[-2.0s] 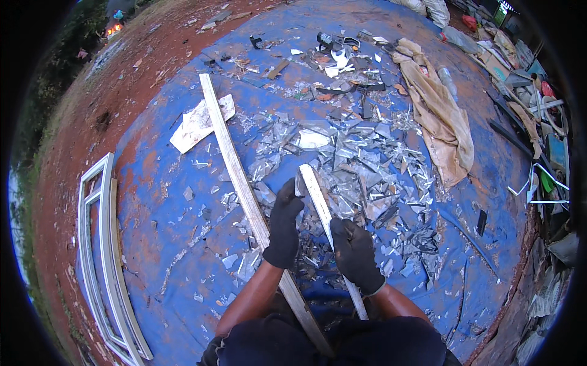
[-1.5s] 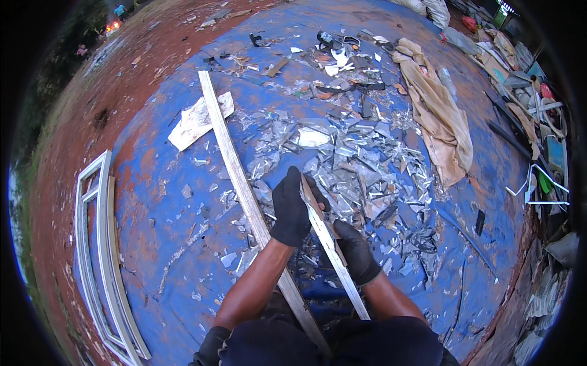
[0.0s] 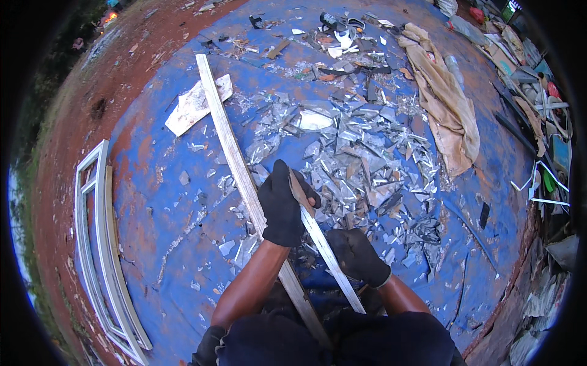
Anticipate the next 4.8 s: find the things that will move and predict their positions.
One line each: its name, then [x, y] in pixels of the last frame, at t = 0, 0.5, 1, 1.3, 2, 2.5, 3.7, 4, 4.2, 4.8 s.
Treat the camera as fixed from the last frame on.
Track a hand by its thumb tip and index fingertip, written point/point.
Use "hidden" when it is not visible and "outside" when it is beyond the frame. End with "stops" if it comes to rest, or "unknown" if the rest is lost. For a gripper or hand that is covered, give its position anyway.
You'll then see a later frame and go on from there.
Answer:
short white frame strip: [323, 245] [318, 247] [317, 247] [322, 247] [328, 242] [343, 237] [351, 273] [338, 251] [335, 249] [333, 250]
left hand: [278, 162]/[296, 182] [274, 164]/[295, 183] [274, 168]/[290, 183] [281, 167]/[290, 186] [285, 161]/[286, 193] [305, 201]/[301, 191] [361, 242]/[355, 221] [357, 244]/[353, 240] [358, 247]/[347, 246] [354, 248]/[345, 248]
right hand: [327, 241]/[326, 249] [324, 235]/[312, 249] [328, 256]/[328, 250] [352, 240]/[353, 237] [340, 250]/[321, 272] [350, 249]/[337, 267] [311, 198]/[323, 198] [318, 189]/[318, 206] [317, 188]/[316, 204] [337, 212]/[343, 196]

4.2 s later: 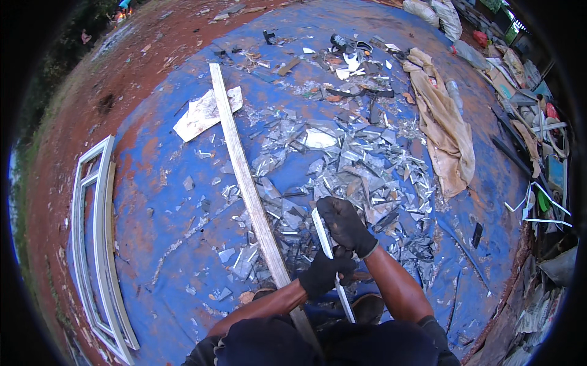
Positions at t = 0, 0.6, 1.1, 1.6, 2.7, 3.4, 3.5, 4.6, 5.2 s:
short white frame strip: [332, 261] [329, 262] [326, 265] [328, 263] [327, 263] [367, 222] [397, 193] [555, 260] hidden
left hand: [354, 261]/[343, 259] [349, 261]/[341, 261] [349, 272]/[342, 274] [352, 268]/[346, 267] [338, 256]/[336, 264] [319, 195]/[330, 188] [315, 225]/[325, 210] [242, 227]/[231, 196] [259, 218]/[246, 191]
right hand: [318, 203]/[316, 218] [336, 226]/[342, 211] [333, 253]/[334, 244] [336, 252]/[337, 249] [378, 189]/[374, 163] [386, 328]/[394, 315] [403, 299]/[417, 282] [528, 303]/[527, 304] [514, 160]/[512, 138]

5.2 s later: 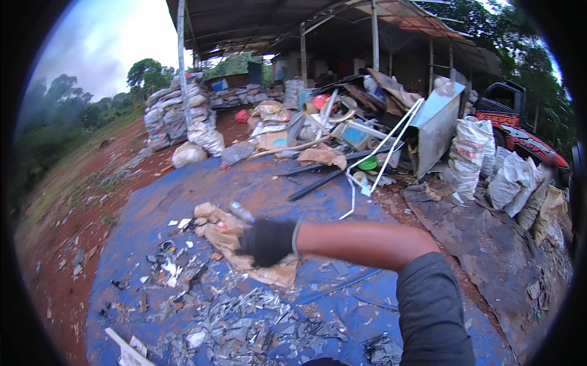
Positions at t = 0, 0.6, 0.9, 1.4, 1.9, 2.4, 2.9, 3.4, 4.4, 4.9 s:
long white and brown frame strip: [131, 352] outside outside [110, 341] [145, 352] outside outside outside outside outside
left hand: outside outside outside [94, 307]/[99, 301] [156, 349]/[162, 346] outside outside outside stops
right hand: [258, 262]/[248, 250] outside/[317, 363] outside outside [289, 360]/[284, 340] [317, 349]/[312, 331] outside/[272, 355] outside outside outside

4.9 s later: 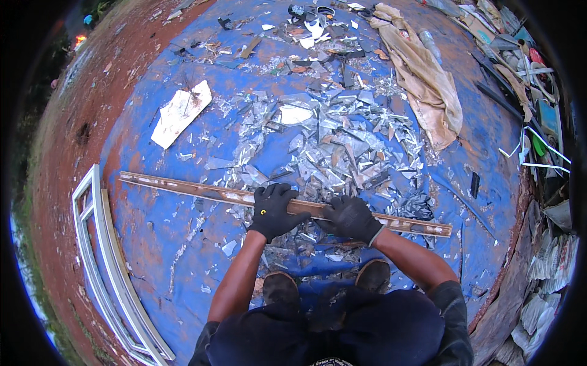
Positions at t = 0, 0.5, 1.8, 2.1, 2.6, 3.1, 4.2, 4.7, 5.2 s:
long white and brown frame strip: [289, 206] [287, 207] [288, 203] [289, 213] [291, 212] [292, 212] [287, 219] [265, 213] [274, 211]
small brown-handled hand tool: [349, 245] hidden hidden hidden [385, 230] hidden hidden hidden [315, 259]
left hand: [306, 217]/[295, 195] [307, 220]/[293, 195] [297, 215]/[283, 196] [312, 228]/[298, 204] [315, 230]/[300, 201] [312, 226]/[297, 200] [295, 239]/[282, 199] [235, 217]/[221, 197] [208, 193]/[185, 187]
right hand: [325, 225]/[331, 213] [353, 253]/[355, 246] [372, 212]/[371, 208] [322, 218]/[317, 213] [392, 234]/[388, 229] [381, 229]/[378, 223] [390, 239]/[384, 223] [341, 247]/[332, 233] [379, 234]/[378, 212]

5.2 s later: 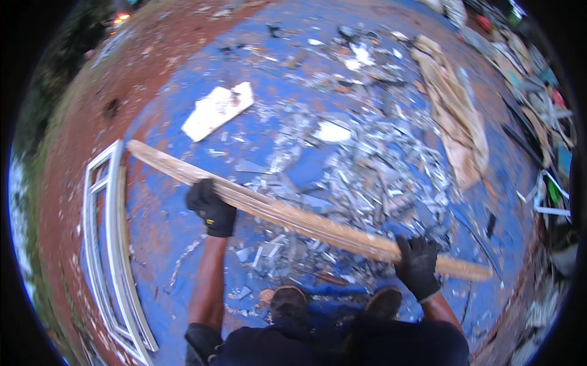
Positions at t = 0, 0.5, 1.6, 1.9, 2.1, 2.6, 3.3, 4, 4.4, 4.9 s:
long white and brown frame strip: [303, 222] [363, 235] hidden hidden hidden hidden hidden hidden hidden hidden
large white window frame with crossbar: [105, 252] [105, 252] [105, 252] [105, 252] [105, 252] [92, 260] [96, 282] hidden hidden hidden
left hand: [236, 191]/[215, 178] [241, 215]/[224, 201] [207, 230]/[175, 218] [227, 268]/[197, 251] [200, 325]/[177, 319] [132, 288]/[117, 292] [140, 302]/[131, 302] unknown
right hand: [397, 264]/[402, 242] [385, 258]/[396, 241] unknown

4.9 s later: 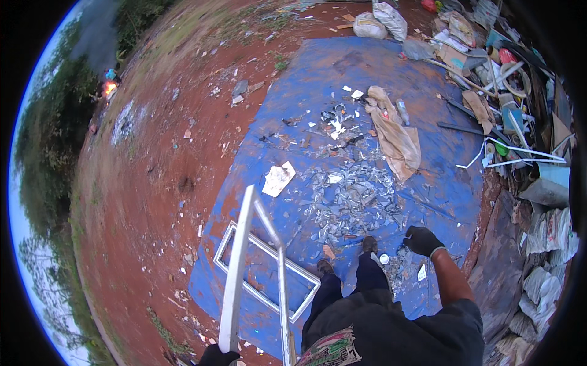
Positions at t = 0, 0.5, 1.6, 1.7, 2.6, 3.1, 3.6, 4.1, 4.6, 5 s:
large white window frame with crossbar: [259, 293] [323, 232] [310, 163] [274, 174] [257, 169] [262, 207] [254, 225] [264, 227] [233, 240] [193, 229]
left hand: [242, 355]/[231, 350] [270, 297]/[260, 280] [400, 215]/[398, 205] [398, 221]/[397, 209] [362, 141]/[337, 134] [320, 165]/[301, 164] [288, 194]/[270, 189] [270, 217]/[243, 210] [123, 231]/[136, 238] [133, 222]/[141, 237]
right hand: [405, 241]/[410, 235] [384, 225]/[379, 190] [267, 150]/[284, 110] [263, 162]/[278, 119] [375, 123]/[375, 124] [327, 180]/[337, 146] [304, 208]/[308, 182] [298, 243]/[292, 233] [436, 150]/[441, 132] [557, 130]/[554, 120]

